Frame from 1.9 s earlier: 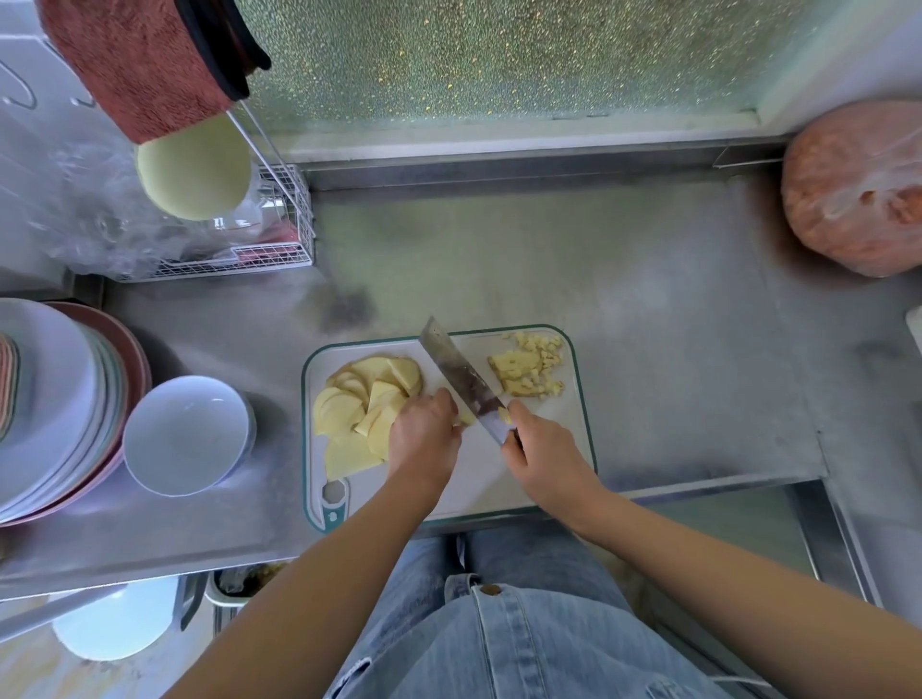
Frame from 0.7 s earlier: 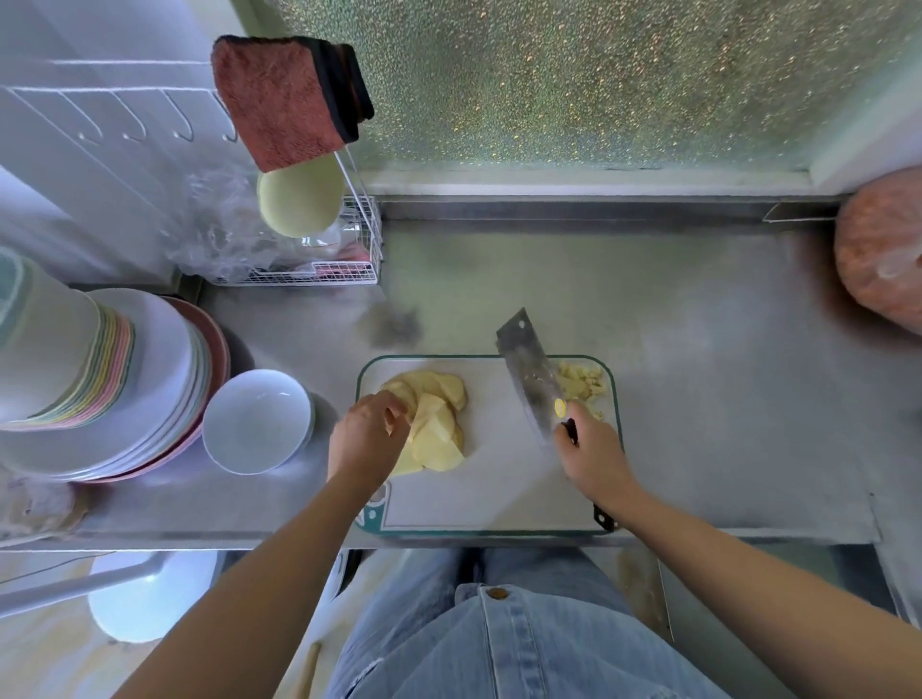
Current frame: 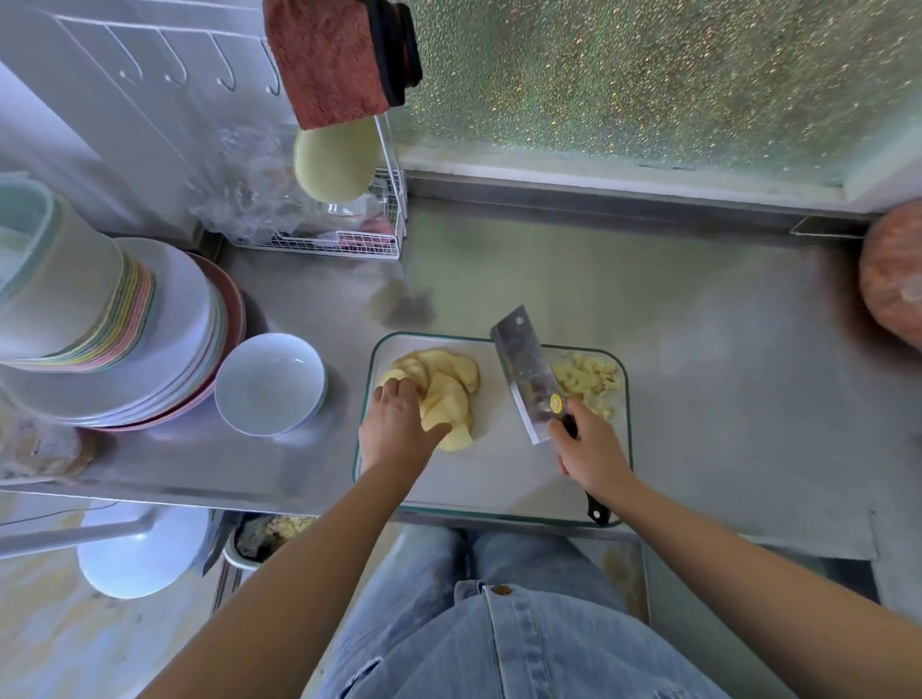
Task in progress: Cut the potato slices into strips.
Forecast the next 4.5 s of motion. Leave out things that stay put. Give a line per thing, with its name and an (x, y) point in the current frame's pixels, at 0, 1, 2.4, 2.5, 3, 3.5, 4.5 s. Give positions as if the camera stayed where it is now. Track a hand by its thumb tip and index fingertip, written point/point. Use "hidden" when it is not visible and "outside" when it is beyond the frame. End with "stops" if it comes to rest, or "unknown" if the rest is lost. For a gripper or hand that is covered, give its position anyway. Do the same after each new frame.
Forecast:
steel cleaver with black handle: (527, 375) (492, 387) (566, 399) (584, 388) (596, 395) (579, 387) (543, 398)
half-round potato slices: hidden (409, 390) (514, 422) (517, 430) (515, 432) (519, 406) (525, 418)
left hand: (447, 422)/(416, 393) (399, 388)/(396, 386) (494, 391)/(513, 385) (502, 404)/(528, 408) (495, 416)/(532, 399) (525, 400)/(503, 395) (518, 435)/(506, 399)
right hand: (553, 419)/(553, 430) (536, 429)/(548, 438) (599, 444)/(599, 444) (614, 440)/(609, 439) (624, 451)/(627, 459) (610, 440)/(615, 449) (574, 452)/(571, 452)

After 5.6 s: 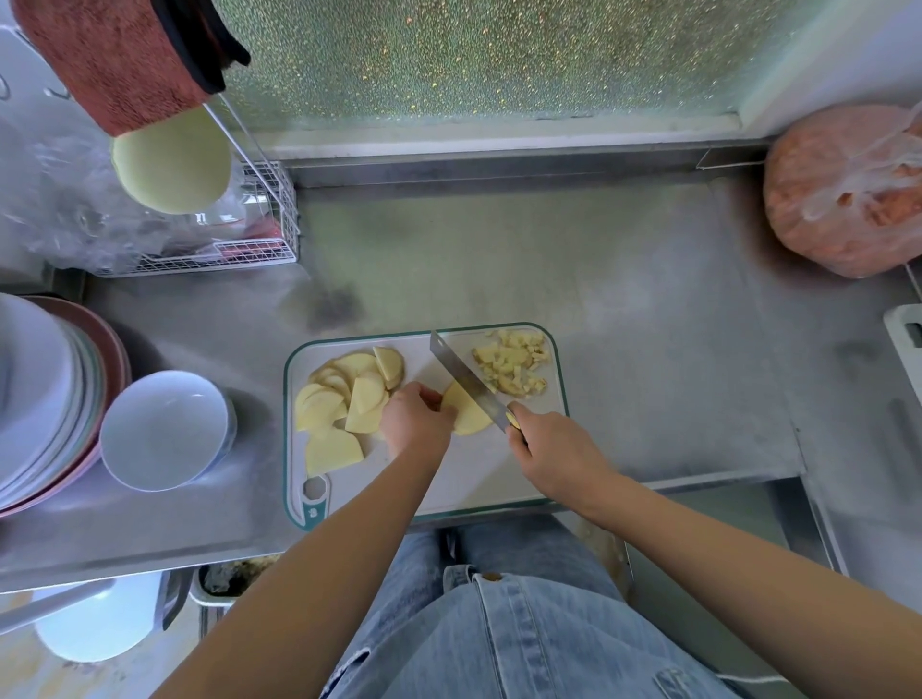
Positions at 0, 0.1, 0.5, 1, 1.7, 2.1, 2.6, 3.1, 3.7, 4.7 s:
steel cleaver with black handle: (471, 382) (471, 381) (464, 381) (464, 376) (459, 383) (459, 376) (452, 382) (449, 377) (450, 385) (458, 381)
right hand: (511, 421)/(509, 415) (512, 420)/(511, 417) (507, 420)/(509, 428) (503, 417)/(500, 418) (499, 423)/(511, 437) (495, 420)/(507, 439) (496, 421)/(509, 435) (488, 421)/(499, 433) (493, 426)/(506, 437) (497, 421)/(511, 435)

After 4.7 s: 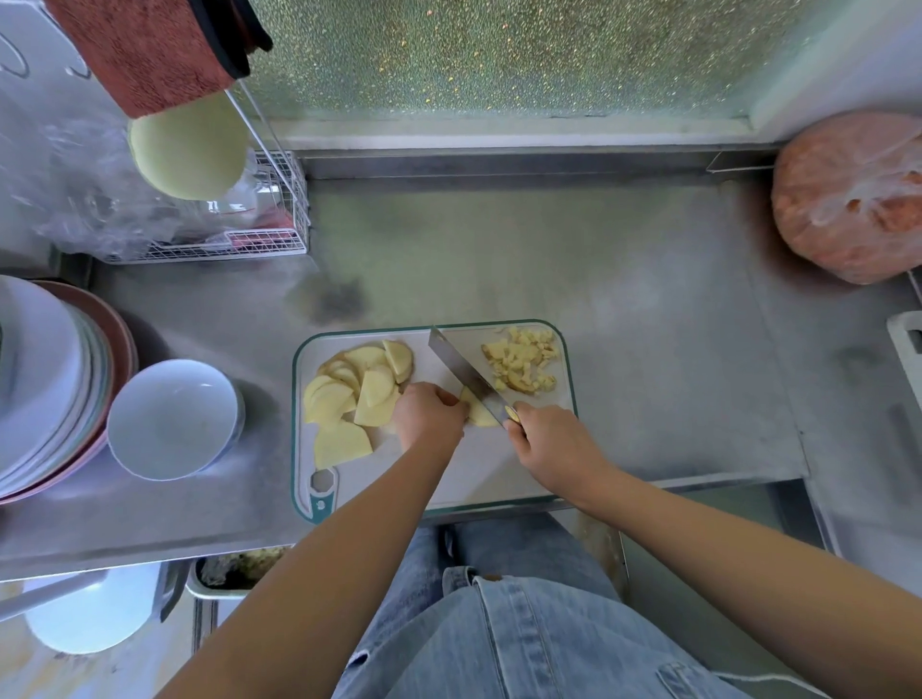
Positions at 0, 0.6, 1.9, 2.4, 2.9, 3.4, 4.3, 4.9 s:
steel cleaver with black handle: (470, 376) (479, 369) (473, 373) (466, 384) (471, 375) (464, 390) (420, 398) (392, 390)
bunch of potato strips: hidden hidden hidden hidden hidden (471, 400) (436, 387) (453, 398)
left hand: (461, 404)/(460, 409) (465, 409)/(465, 414) (459, 412)/(464, 415) (460, 408)/(461, 414) (454, 413)/(460, 418) (424, 360)/(431, 372) (391, 386)/(401, 393) (334, 367)/(344, 387)
right hand: (508, 417)/(521, 431) (508, 410)/(532, 434) (510, 413)/(541, 435) (507, 425)/(530, 446) (507, 414)/(542, 431) (507, 424)/(517, 426) (446, 401)/(451, 399) (457, 373)/(459, 378)

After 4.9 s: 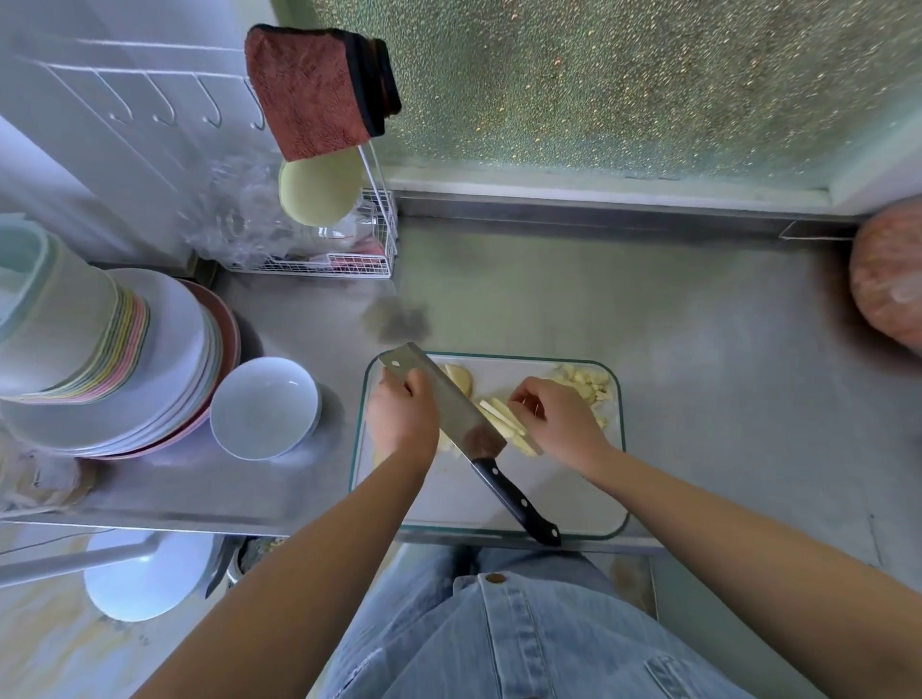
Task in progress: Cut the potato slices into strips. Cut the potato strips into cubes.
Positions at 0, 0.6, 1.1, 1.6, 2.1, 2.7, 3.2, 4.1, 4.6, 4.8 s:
steel cleaver with black handle: (454, 408) (558, 349) (569, 353) (578, 356) (587, 359) (592, 371) (595, 378) (523, 460) (553, 441) (530, 466)
bunch of potato strips: (507, 424) (522, 427) (528, 430) (531, 426) (534, 435) (537, 444) (536, 434) (412, 393) (427, 388) (433, 385)
left hand: (405, 379)/(412, 398) (515, 398)/(519, 376) (497, 419)/(515, 399) (495, 421)/(506, 407) (521, 437)/(518, 418) (528, 447)/(525, 420) (520, 436)/(512, 427) (422, 403)/(435, 422) (443, 394)/(445, 419) (444, 393)/(446, 415)
right hand: (514, 401)/(514, 406) (582, 413)/(600, 422) (590, 414)/(602, 423) (596, 414)/(606, 424) (606, 418)/(622, 425) (610, 430)/(628, 440) (613, 436)/(630, 444) (568, 497)/(596, 506) (592, 485)/(616, 494) (580, 503)/(604, 515)

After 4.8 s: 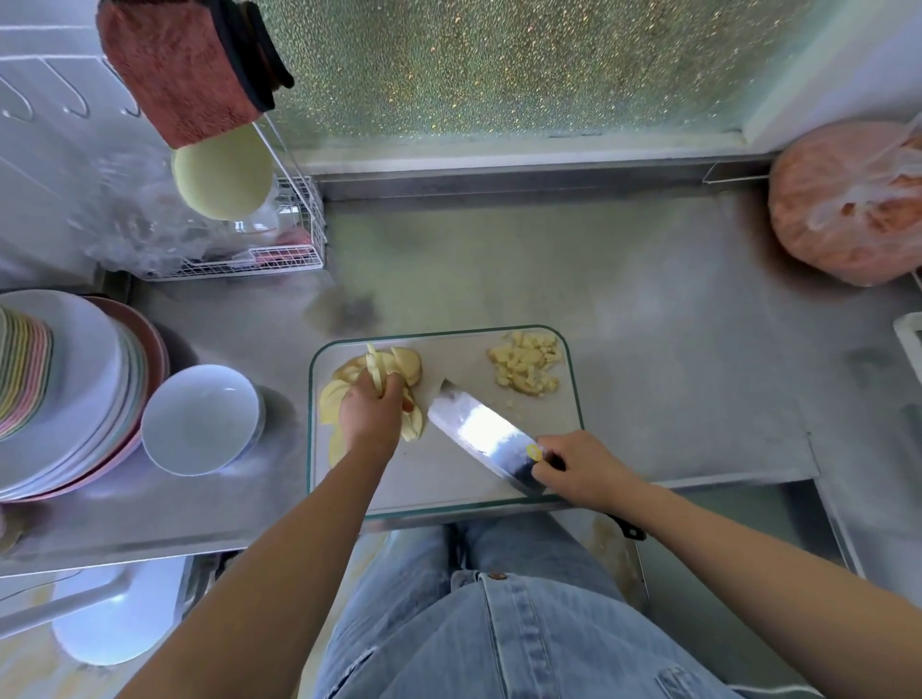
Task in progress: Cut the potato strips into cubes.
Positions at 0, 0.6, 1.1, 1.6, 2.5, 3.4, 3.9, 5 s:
steel cleaver with black handle: (487, 437) (513, 391) (505, 385) (528, 362) (513, 356) (504, 358) (511, 357) (501, 354)
bunch of potato strips: (377, 370) (412, 370) (427, 375) (476, 391) (491, 399) (479, 387) (489, 386) (487, 385)
left hand: (391, 377)/(397, 399) (422, 380)/(410, 387) (432, 390)/(420, 394) (471, 401)/(459, 383) (487, 400)/(478, 376) (464, 395)/(456, 376) (487, 390)/(472, 374) (479, 383)/(473, 376)
right hand: (539, 465)/(562, 472) (549, 436)/(567, 446) (543, 428)/(560, 437) (558, 405)/(572, 419) (545, 400)/(561, 417) (538, 401)/(553, 416) (542, 406)/(556, 418) (536, 398)/(535, 398)

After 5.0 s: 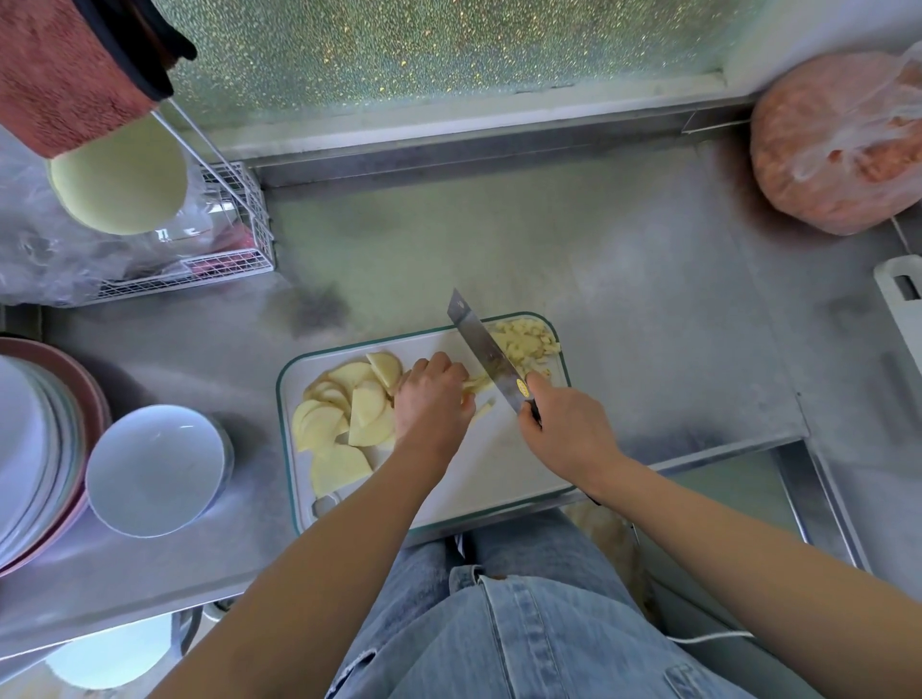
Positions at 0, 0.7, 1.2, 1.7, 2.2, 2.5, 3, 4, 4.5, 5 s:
steel cleaver with black handle: (488, 353) (477, 338) (469, 341) (473, 335) (469, 340) (471, 333) (469, 346) (464, 344) (460, 352) (464, 344)
bunch of potato strips: (475, 385) (473, 386) (473, 389) (472, 385) (473, 390) (470, 390) (472, 393) (465, 398) stops
left hand: (467, 385)/(459, 376) (467, 387)/(454, 374) (467, 383)/(459, 379) (477, 385)/(460, 370) (478, 389)/(459, 378) (474, 398)/(453, 381) (472, 410)/(454, 389) stops
right hand: (531, 399)/(529, 397) (518, 389)/(519, 391) (508, 395)/(509, 394) (513, 387)/(516, 388) (500, 392)/(503, 387) (508, 387)/(514, 388) (506, 399)/(508, 398) (504, 398)/(506, 399) (491, 406)/(494, 394) (498, 400)/(505, 402)

